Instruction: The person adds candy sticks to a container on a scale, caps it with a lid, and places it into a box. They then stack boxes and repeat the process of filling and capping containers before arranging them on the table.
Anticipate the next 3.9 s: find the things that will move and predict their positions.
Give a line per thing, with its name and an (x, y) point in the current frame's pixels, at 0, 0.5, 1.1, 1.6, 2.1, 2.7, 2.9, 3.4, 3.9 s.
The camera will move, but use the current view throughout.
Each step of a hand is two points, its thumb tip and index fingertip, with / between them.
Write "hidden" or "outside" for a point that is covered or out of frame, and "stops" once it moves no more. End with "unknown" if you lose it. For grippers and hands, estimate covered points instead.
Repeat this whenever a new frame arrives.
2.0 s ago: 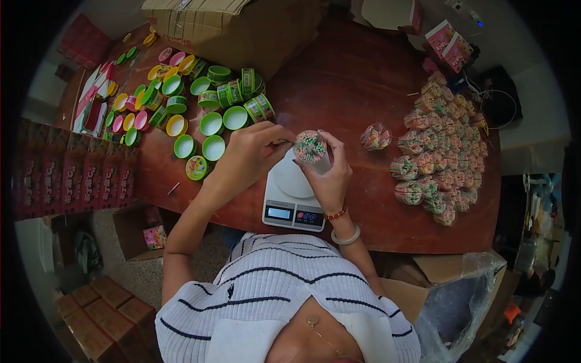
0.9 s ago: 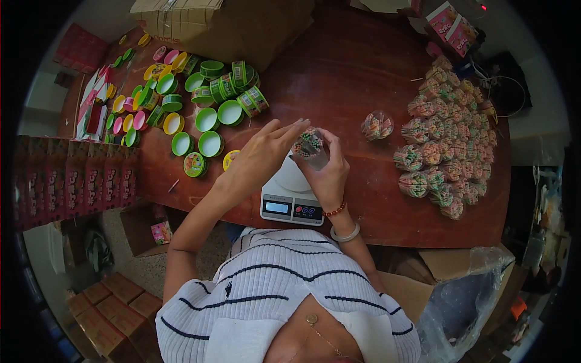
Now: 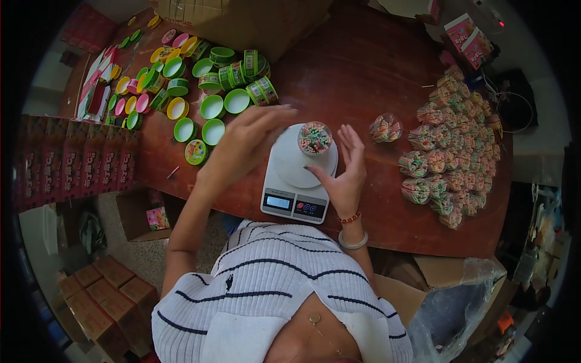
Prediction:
clear cup of candy sticks: (314, 142) (314, 142) (302, 138) (314, 155) (342, 131) (323, 88) (291, 92) (296, 48) (366, 71)
yellow lid with label: (237, 154) (238, 156) (271, 128) (292, 147) (322, 119) (312, 87) (278, 89) (273, 44) (372, 69)
open white and pink display box: (407, 8) (407, 8) (407, 8) (407, 8) (407, 8) (407, 8) (407, 8) (339, 35) (343, 55)
left hand: (281, 134)/(290, 113) (240, 172)/(241, 141) (279, 148)/(279, 102) (301, 162)/(297, 119) (337, 132)/(326, 94) (322, 111)/(326, 66) (288, 109)/(281, 68) (285, 57)/(270, 18) (366, 80)/(374, 54)
right hand: (307, 165)/(347, 127) (350, 152)/(382, 129) (287, 150)/(303, 115) (340, 132)/(310, 123) (369, 136)/(336, 111) (361, 30)/(373, 29) (423, 16)/(422, 11) (369, 80)/(368, 77) (361, 109)/(362, 108)

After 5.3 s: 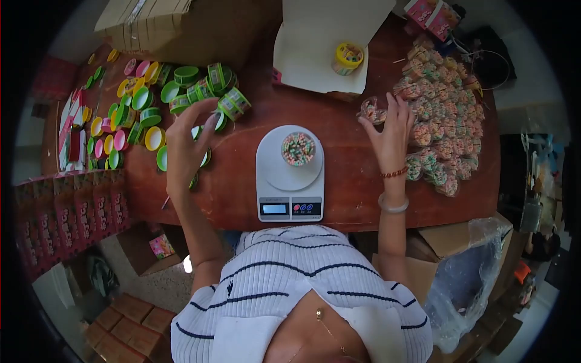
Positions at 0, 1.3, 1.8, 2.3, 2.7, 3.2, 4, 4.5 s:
partly filled clear cup of candy sticks: (373, 111) (389, 122) (384, 130) (376, 130) (376, 130) (376, 130) (391, 141) hidden
left hand: (214, 118)/(214, 103) (372, 132)/(379, 108) (391, 129)/(387, 120) (277, 123)/(279, 118) (281, 142)/(284, 132) (307, 130)/(311, 113) (378, 148)/(389, 121) (351, 141)/(367, 120)
right hand: (365, 118)/(389, 94) (401, 118)/(399, 100) (408, 121)/(412, 97) (287, 169)/(298, 125) (287, 157)/(310, 118) (337, 139)/(373, 106) (400, 131)/(388, 114) (374, 132)/(386, 109)

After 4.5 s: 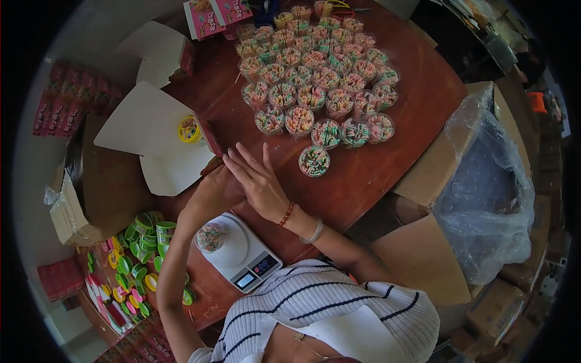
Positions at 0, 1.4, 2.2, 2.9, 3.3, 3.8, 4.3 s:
green lid with label: (164, 250) (164, 250) (164, 250) (179, 300) (210, 296) stops
left hand: (240, 197)/(236, 169) (172, 255)/(167, 249) (194, 244)/(181, 227) (189, 301)/(161, 296) (223, 299)/(200, 288) (223, 291)/(198, 284) (221, 291)/(196, 285)
right hand: (242, 178)/(229, 154) (203, 252)/(184, 226) (207, 257)/(190, 214) (228, 209)/(225, 175) (245, 170)/(242, 166) (242, 170)/(241, 165) (238, 169)/(242, 164)

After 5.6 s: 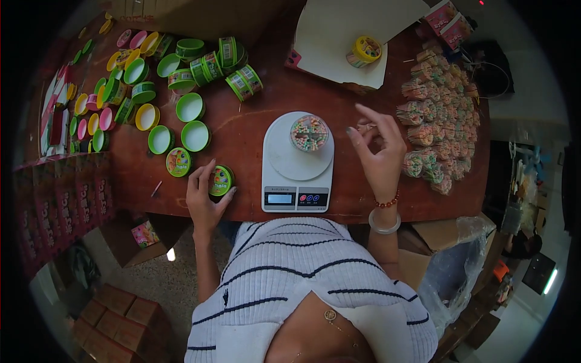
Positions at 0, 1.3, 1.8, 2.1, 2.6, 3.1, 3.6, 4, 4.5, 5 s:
clear cup of candy sticks: (309, 134) (344, 144) (372, 162) (377, 164) (359, 187) (347, 40) hidden hidden hidden hidden
green lid with label: (220, 181) (328, 134) (361, 154) (366, 153) (365, 189) (336, 31) (360, 36) (378, 41) stops
bunch of clear cups of candy sticks: (441, 113) (441, 113) (441, 113) (441, 113) (441, 113) (441, 113) (441, 113) (440, 122) (441, 121) (447, 126)
left hand: (231, 189)/(213, 162) (348, 154)/(343, 111) (378, 173)/(386, 135) (383, 173)/(404, 141) (379, 203)/(405, 181) (352, 42)/(358, 21) (453, 69)/(460, 60) (469, 83)/(472, 74) (459, 78)/(462, 65) (465, 86)/(469, 75)
right hand: (348, 134)/(355, 109) (384, 132)/(347, 112) (413, 152)/(378, 127) (415, 154)/(385, 129) (359, 149)/(343, 165) (489, 166)/(483, 159) (486, 129)/(486, 118) (489, 102)/(479, 88) (477, 92)/(474, 82) (483, 95)/(472, 82)

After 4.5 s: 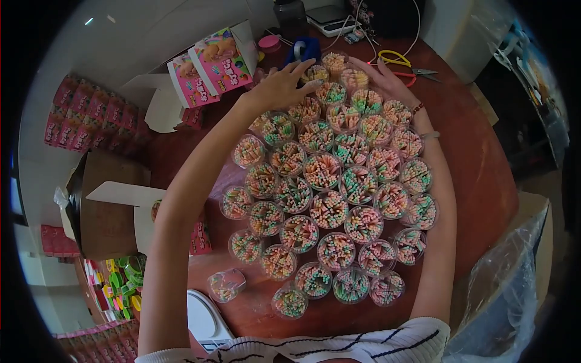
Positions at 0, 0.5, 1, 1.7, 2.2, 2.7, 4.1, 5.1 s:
clear cup of orange candy sticks: (334, 64) (334, 64) (351, 44) (201, 225) (218, 325) stops
yellow lid with label: (131, 308) (131, 308) (131, 308) (131, 308) (131, 308) (138, 314) (190, 359) (181, 348)
bunch of clear cups of candy sticks: (331, 181) (338, 187) (344, 183) (337, 183) (317, 205) stops
left hand: (317, 86)/(312, 59) (338, 82)/(335, 58) (351, 54)/(352, 36) (201, 264)/(200, 188) (178, 352)/(153, 334) (142, 316)/(130, 316) (189, 350)/(184, 346) (195, 353)/(167, 342)
right hand: (375, 59)/(350, 56) (372, 61)/(345, 62) (373, 66)/(348, 67) (375, 68)/(347, 78) (438, 47)/(423, 48) (210, 350)/(173, 320) (210, 345)/(203, 344) (246, 339)/(233, 327)

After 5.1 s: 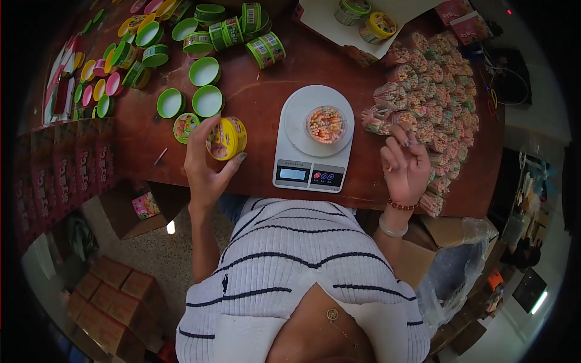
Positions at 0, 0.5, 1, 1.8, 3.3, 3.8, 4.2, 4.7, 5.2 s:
clear cup of orange candy sticks: (326, 126) (329, 127) (339, 137) (354, 133) (367, 45) stops
yellow lid with label: (226, 138) (315, 120) (326, 121) (360, 125) (372, 39) stops
clear cup of green and pink candy sticks: (400, 177) (400, 177) (400, 177) (400, 177) (335, 123) (342, 121) stops
left hand: (240, 154)/(217, 117) (306, 144)/(317, 95) (333, 126)/(325, 101) (368, 143)/(361, 99) outside (379, 129)/(392, 110) (364, 91)/(370, 71) (332, 118)/(342, 107) outside
right hand: (415, 142)/(408, 127) (334, 146)/(351, 110) (325, 152)/(346, 109) (382, 127)/(356, 105) (327, 140)/(362, 104) (462, 114)/(404, 52) (438, 107)/(410, 54) (409, 108)/(385, 94) (401, 92)/(378, 83)

